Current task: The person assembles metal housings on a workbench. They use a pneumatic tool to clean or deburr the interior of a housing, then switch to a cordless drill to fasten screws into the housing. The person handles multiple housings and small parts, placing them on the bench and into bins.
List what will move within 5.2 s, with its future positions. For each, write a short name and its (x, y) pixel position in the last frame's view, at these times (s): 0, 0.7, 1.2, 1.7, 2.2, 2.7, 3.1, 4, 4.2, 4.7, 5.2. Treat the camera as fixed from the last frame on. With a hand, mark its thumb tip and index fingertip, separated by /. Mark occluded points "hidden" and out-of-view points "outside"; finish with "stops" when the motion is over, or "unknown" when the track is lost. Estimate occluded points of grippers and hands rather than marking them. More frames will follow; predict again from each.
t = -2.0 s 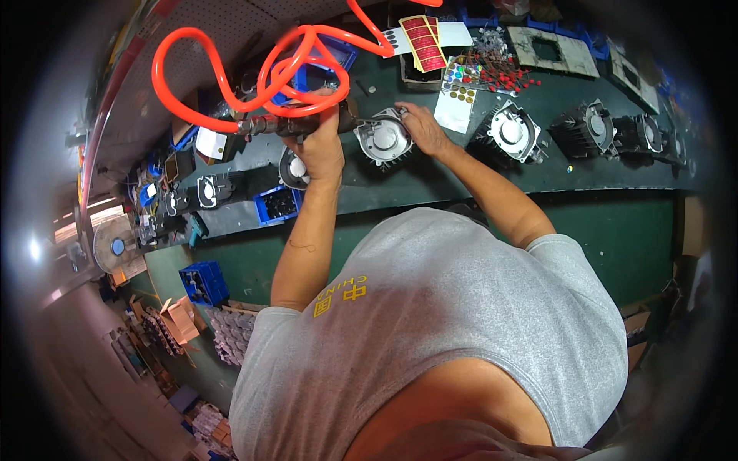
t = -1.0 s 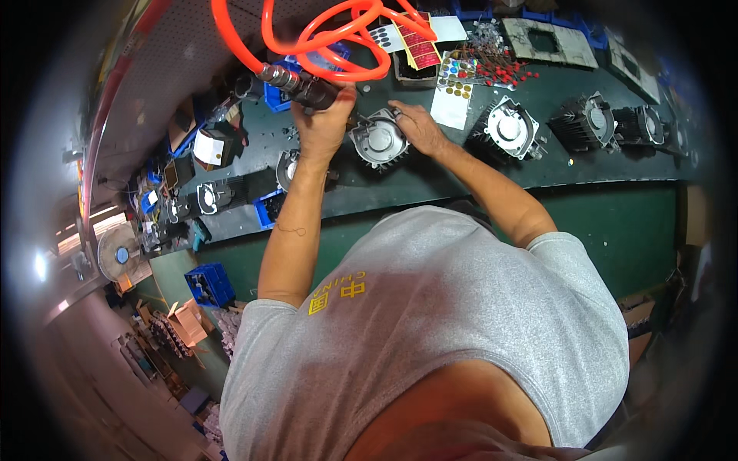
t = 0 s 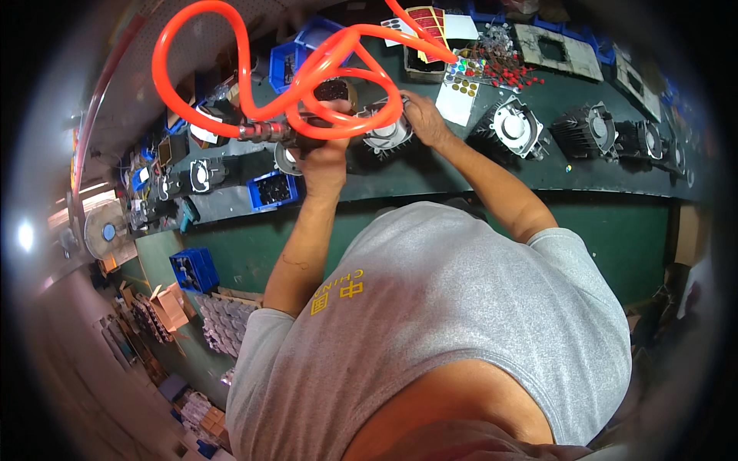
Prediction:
black pneumatic tool with orange hose: (309, 134) (350, 137) (340, 142) (343, 132) (329, 123) (433, 106) (456, 101) (513, 67) (516, 66) (492, 103) (505, 117)
left hand: (348, 121)/(339, 108) (384, 132)/(371, 116) (376, 133)/(373, 123) (373, 122)/(366, 109) (367, 101)/(337, 83) (474, 88)/(458, 75) (495, 87)/(490, 75) (540, 83)/(536, 79) (541, 84)/(537, 78) (530, 110)/(521, 96) (534, 119)/(532, 107)
right hand: (406, 113)/(408, 112) (400, 112)/(398, 105) (401, 115)/(398, 101) (401, 112)/(392, 100) (447, 129)/(449, 111) (522, 146)/(537, 118) (520, 147)/(529, 117) (520, 150)/(528, 119) (519, 149)/(528, 117) (515, 161)/(530, 117) (517, 161)/(532, 117)

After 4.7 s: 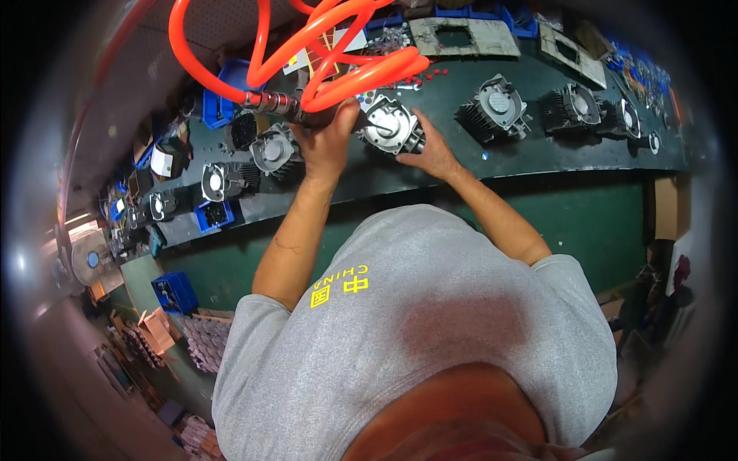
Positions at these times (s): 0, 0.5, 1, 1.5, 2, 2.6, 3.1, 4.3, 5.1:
black pneumatic tool with orange hose: (317, 113) (327, 122) (374, 117) (370, 120) (336, 99) (335, 99) (333, 102) (369, 67) (369, 67)
left hand: (363, 106)/(350, 95) (362, 113)/(356, 103) (405, 123)/(404, 106) (402, 125)/(397, 115) (383, 90)/(374, 79) (371, 86)/(356, 73) (373, 88)/(366, 78) (407, 75)/(406, 67) (393, 75)/(375, 57)
right hand: (401, 157)/(415, 110) (403, 156)/(416, 109) (401, 156)/(411, 113) (399, 156)/(409, 110) (399, 152)/(412, 109) (401, 152)/(411, 108) (399, 152)/(410, 109) (399, 153)/(412, 109) (387, 103)/(385, 70)

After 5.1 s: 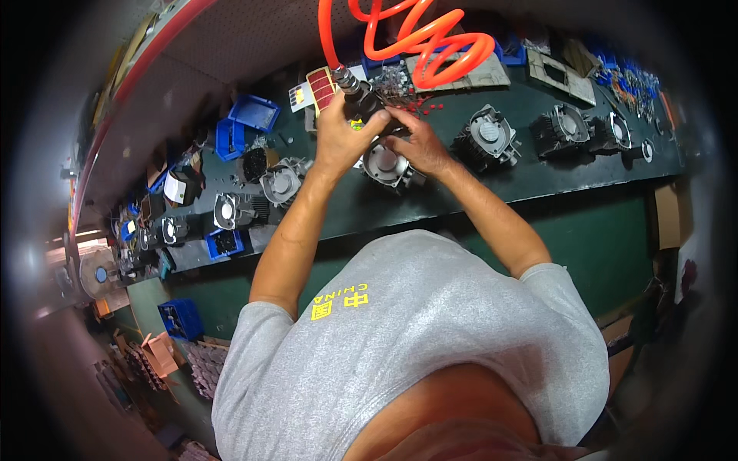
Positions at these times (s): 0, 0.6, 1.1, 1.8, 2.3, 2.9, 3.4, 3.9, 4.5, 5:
black pneumatic tool with orange hose: (367, 106) (380, 105) (382, 104) (377, 92) (349, 89) (305, 140) (284, 176) (312, 174) (322, 175) (328, 179)
finned metal housing: (387, 164) (387, 164) (387, 164) (394, 163) (390, 161) (391, 161) (399, 160) (418, 155) stops
left hand: (387, 114)/(371, 97) (373, 111)/(356, 112) (361, 100)/(360, 108) (408, 96)/(401, 87) (387, 88)/(382, 84) (338, 128)/(332, 122) (315, 165)/(312, 163) (339, 174)/(335, 172) (328, 166)/(329, 169) (325, 183)/(321, 191)
right hand: (385, 140)/(383, 109) (389, 138)/(390, 107) (390, 138)/(389, 106) (405, 170)/(413, 143) (407, 170)/(413, 142) (408, 160)/(406, 153) (411, 160)/(410, 154) (407, 127)/(409, 112) (335, 198)/(340, 183) (343, 204)/(349, 192)

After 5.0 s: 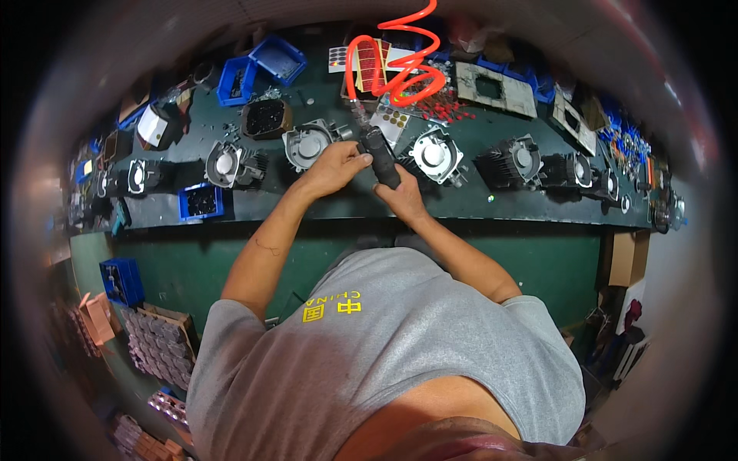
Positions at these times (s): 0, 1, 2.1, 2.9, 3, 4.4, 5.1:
black pneumatic tool with orange hose: (379, 157) (375, 163) (364, 182) stops
left hand: (371, 159)/(358, 166) (327, 263)/(321, 261) (234, 267)/(235, 269) (143, 245)/(133, 233) (139, 242)/(129, 229) (129, 227)/(124, 211) (129, 228)/(122, 212)
right hand: (376, 187)/(381, 175) (372, 182)/(378, 175) (346, 199)/(352, 198) (306, 226)/(310, 228) (303, 229)/(306, 232) (123, 142)/(124, 142) (119, 136)/(117, 130)

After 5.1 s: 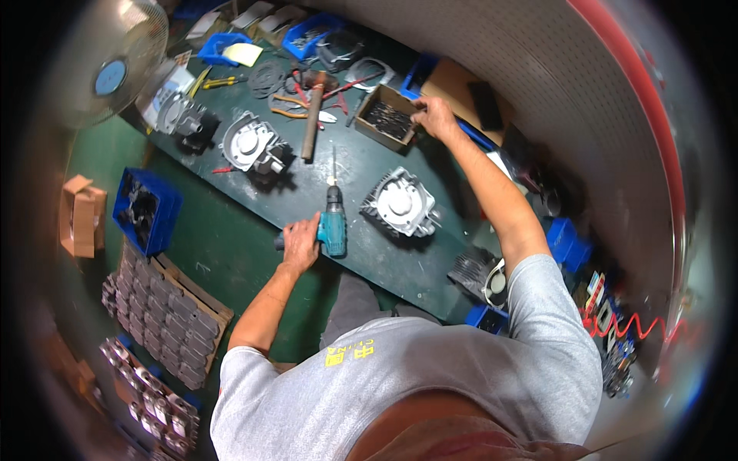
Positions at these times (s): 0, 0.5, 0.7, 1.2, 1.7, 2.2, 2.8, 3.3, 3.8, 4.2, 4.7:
teal cordless drill: (330, 228) (391, 314) (470, 341) (508, 362) (480, 365) (470, 364) (482, 371) (482, 365) (483, 368) (480, 366) (487, 368)
small dark screw: (416, 108) (519, 256) (527, 298) (556, 327) (542, 338) (539, 321) (540, 327) (537, 328) (535, 335) (533, 337) (532, 342)
left hand: (315, 244)/(317, 213) (376, 306)/(377, 295) (448, 332)/(447, 319) (488, 355)/(488, 342) (465, 358)/(468, 345) (457, 357)/(458, 345) (465, 363)/(466, 350) stops
right hand: (414, 117)/(412, 102) (516, 267)/(515, 255) (533, 301)/(533, 295) (557, 331)/(558, 328) (548, 341)/(549, 337) (537, 330)/(534, 323) (487, 311)/(485, 308) (532, 327)/(533, 320) (533, 332)/(534, 323) (534, 334)/(534, 326) (531, 338)/(530, 329)

